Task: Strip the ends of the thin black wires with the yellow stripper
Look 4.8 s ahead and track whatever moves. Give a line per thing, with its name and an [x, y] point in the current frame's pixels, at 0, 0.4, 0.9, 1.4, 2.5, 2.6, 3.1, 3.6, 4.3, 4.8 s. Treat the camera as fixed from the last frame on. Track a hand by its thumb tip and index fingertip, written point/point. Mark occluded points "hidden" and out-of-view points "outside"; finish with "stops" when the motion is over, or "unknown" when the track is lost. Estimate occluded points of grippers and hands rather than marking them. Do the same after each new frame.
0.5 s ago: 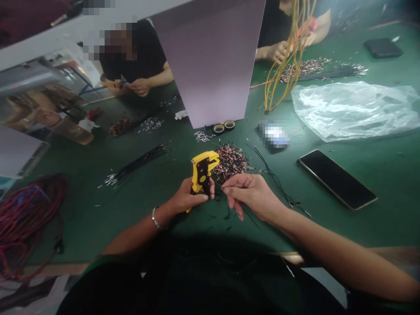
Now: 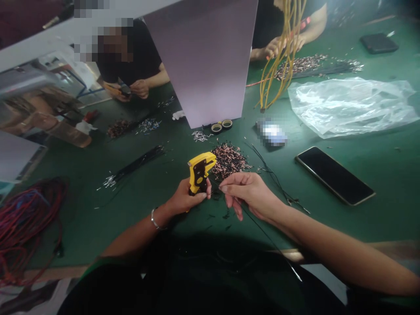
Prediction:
yellow and black wire stripper: [198, 174] [199, 175] [201, 174] [200, 174] [200, 178] [200, 178] [199, 178] [200, 178] [199, 175] [191, 167]
thin black wires: [257, 226] [260, 226] [262, 225] [262, 198] [265, 197] [265, 197] [266, 196] stops
left hand: [210, 196]/[210, 189] [211, 193]/[208, 192] [210, 192]/[203, 192] [199, 202]/[210, 193] [196, 208]/[209, 200] [197, 208]/[209, 200] [201, 205]/[208, 199] [207, 205]/[207, 200] [205, 204]/[205, 200] [199, 193]/[202, 185]
right hand: [222, 190]/[223, 190] [222, 190]/[223, 191] [222, 189]/[224, 189] [231, 176]/[231, 177] [233, 174]/[234, 175] stops

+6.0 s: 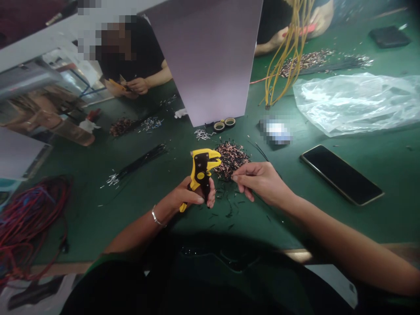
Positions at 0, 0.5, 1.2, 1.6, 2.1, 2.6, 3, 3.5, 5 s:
yellow and black wire stripper: [201, 173] [204, 177] [208, 181] [208, 182] [204, 180] [202, 173] [202, 174] [206, 179] [205, 181]
thin black wires: [266, 204] [262, 214] [258, 218] [256, 219] [255, 219] [255, 208] [264, 194] stops
left hand: [202, 203]/[212, 188] [208, 206]/[215, 191] [214, 206]/[218, 193] [217, 202]/[218, 197] [219, 197]/[214, 196] [216, 196]/[213, 191] [201, 203]/[214, 194] [198, 209]/[215, 203] [208, 209]/[212, 204]
right hand: [232, 179]/[235, 182] [227, 183]/[231, 188] [227, 191]/[230, 199] [225, 193]/[230, 198] [223, 190]/[229, 197] [226, 184]/[231, 189] [233, 170]/[235, 175] [232, 172]/[234, 178] [233, 174]/[235, 178]

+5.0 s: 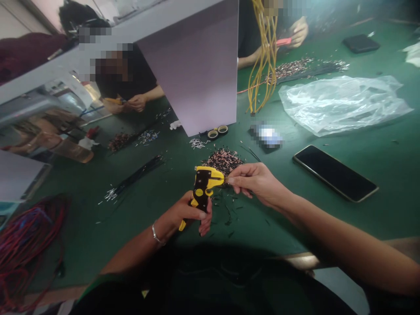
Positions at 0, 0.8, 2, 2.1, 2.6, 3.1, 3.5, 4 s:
yellow and black wire stripper: [200, 190] [200, 189] [191, 179] [191, 180] [193, 180] [183, 174] [191, 179] [195, 182]
thin black wires: [259, 199] [261, 198] [247, 208] [246, 208] [247, 210] [249, 206] [251, 196] [253, 199]
left hand: [205, 218]/[208, 212] [202, 217]/[206, 210] [208, 199]/[206, 192] [207, 200]/[205, 192] [208, 201]/[206, 193] [201, 193]/[199, 185] [203, 204]/[206, 188] [202, 211]/[210, 192]
right hand: [227, 181]/[229, 184] [229, 180]/[231, 183] [222, 203]/[226, 207] [222, 204]/[225, 208] [221, 204]/[224, 209] [223, 199]/[227, 203] [227, 180]/[231, 186] [226, 179]/[231, 186]

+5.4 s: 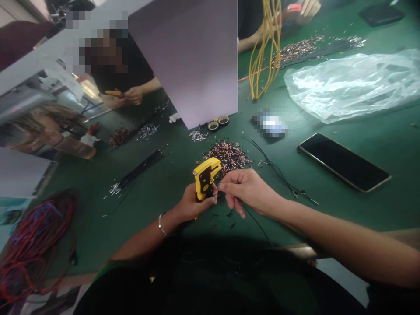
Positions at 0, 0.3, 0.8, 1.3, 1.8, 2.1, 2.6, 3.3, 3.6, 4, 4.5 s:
yellow and black wire stripper: [204, 181] [205, 183] [203, 177] [203, 176] [196, 174] [198, 177] [194, 173] [198, 179] [200, 181] stops
thin black wires: [252, 217] [253, 216] [251, 209] [253, 206] [255, 204] [256, 202] [279, 182] [279, 234] [255, 245] [245, 250] [241, 231]
left hand: [217, 200]/[215, 194] [220, 199]/[213, 197] [215, 195]/[211, 192] [211, 202]/[214, 190] [196, 209]/[215, 187] [197, 212]/[218, 186] [198, 201]/[215, 178] [206, 203]/[217, 184] [208, 204]/[218, 189] [209, 208]/[219, 191] [208, 207]/[217, 194]
right hand: [217, 187]/[223, 195] [217, 187]/[222, 194] [218, 187]/[223, 190] [220, 184]/[224, 188] [221, 185]/[219, 180] [226, 181]/[223, 181] [246, 169]/[237, 163] [224, 198]/[216, 200] [219, 209]/[213, 207] [219, 211]/[214, 212] [229, 200]/[212, 190]

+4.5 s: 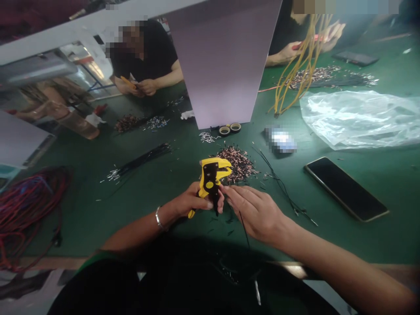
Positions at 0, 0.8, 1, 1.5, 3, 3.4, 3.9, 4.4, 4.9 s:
yellow and black wire stripper: [209, 182] [211, 186] [210, 186] [208, 183] [210, 187] [209, 187] [208, 187] [207, 184] [199, 169]
thin black wires: [247, 238] [239, 250] [238, 252] [237, 249] [276, 172] [277, 172] [272, 167] [269, 168] [273, 169]
left hand: [214, 209]/[224, 197] [219, 208]/[222, 201] [220, 207]/[220, 203] [223, 203]/[214, 206] [214, 216]/[222, 206] [216, 214]/[220, 208] [219, 214]/[217, 210] [215, 211]/[215, 206] [210, 193]/[212, 185]
right hand: [237, 205]/[222, 192] [230, 211]/[218, 203] [230, 212]/[217, 204] [230, 210]/[217, 203] [243, 172]/[238, 178] [242, 173]/[237, 178] [242, 171]/[240, 178] [243, 170]/[245, 179] [241, 174]/[244, 184]

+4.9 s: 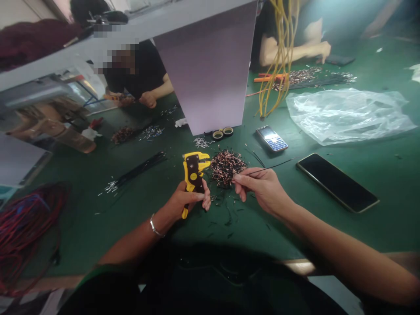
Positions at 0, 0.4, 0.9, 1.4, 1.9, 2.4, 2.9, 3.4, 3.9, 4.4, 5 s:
yellow and black wire stripper: [193, 175] [196, 177] [195, 177] [197, 180] [205, 189] [206, 191] [205, 192] [201, 185] [204, 191] stops
thin black wires: [262, 170] [252, 181] [248, 179] [281, 186] [256, 227] [256, 233] [253, 235] [265, 202] [262, 172] [260, 174] [255, 175]
left hand: [206, 198]/[207, 190] [211, 197]/[212, 192] [210, 198]/[208, 192] [206, 205]/[213, 192] [213, 216]/[221, 202] [216, 214]/[218, 204] [219, 211]/[214, 211] [213, 211]/[213, 204] [206, 225]/[216, 211] [209, 224]/[216, 214] [213, 218]/[211, 214]
right hand: [233, 177]/[237, 186] [219, 196]/[227, 200] [224, 189]/[230, 197] [239, 181]/[240, 188] [228, 203]/[224, 206] [226, 207]/[222, 209] [224, 208]/[223, 214] [233, 192]/[230, 199] [236, 174]/[236, 183] [234, 176]/[235, 185] [233, 176]/[235, 186]

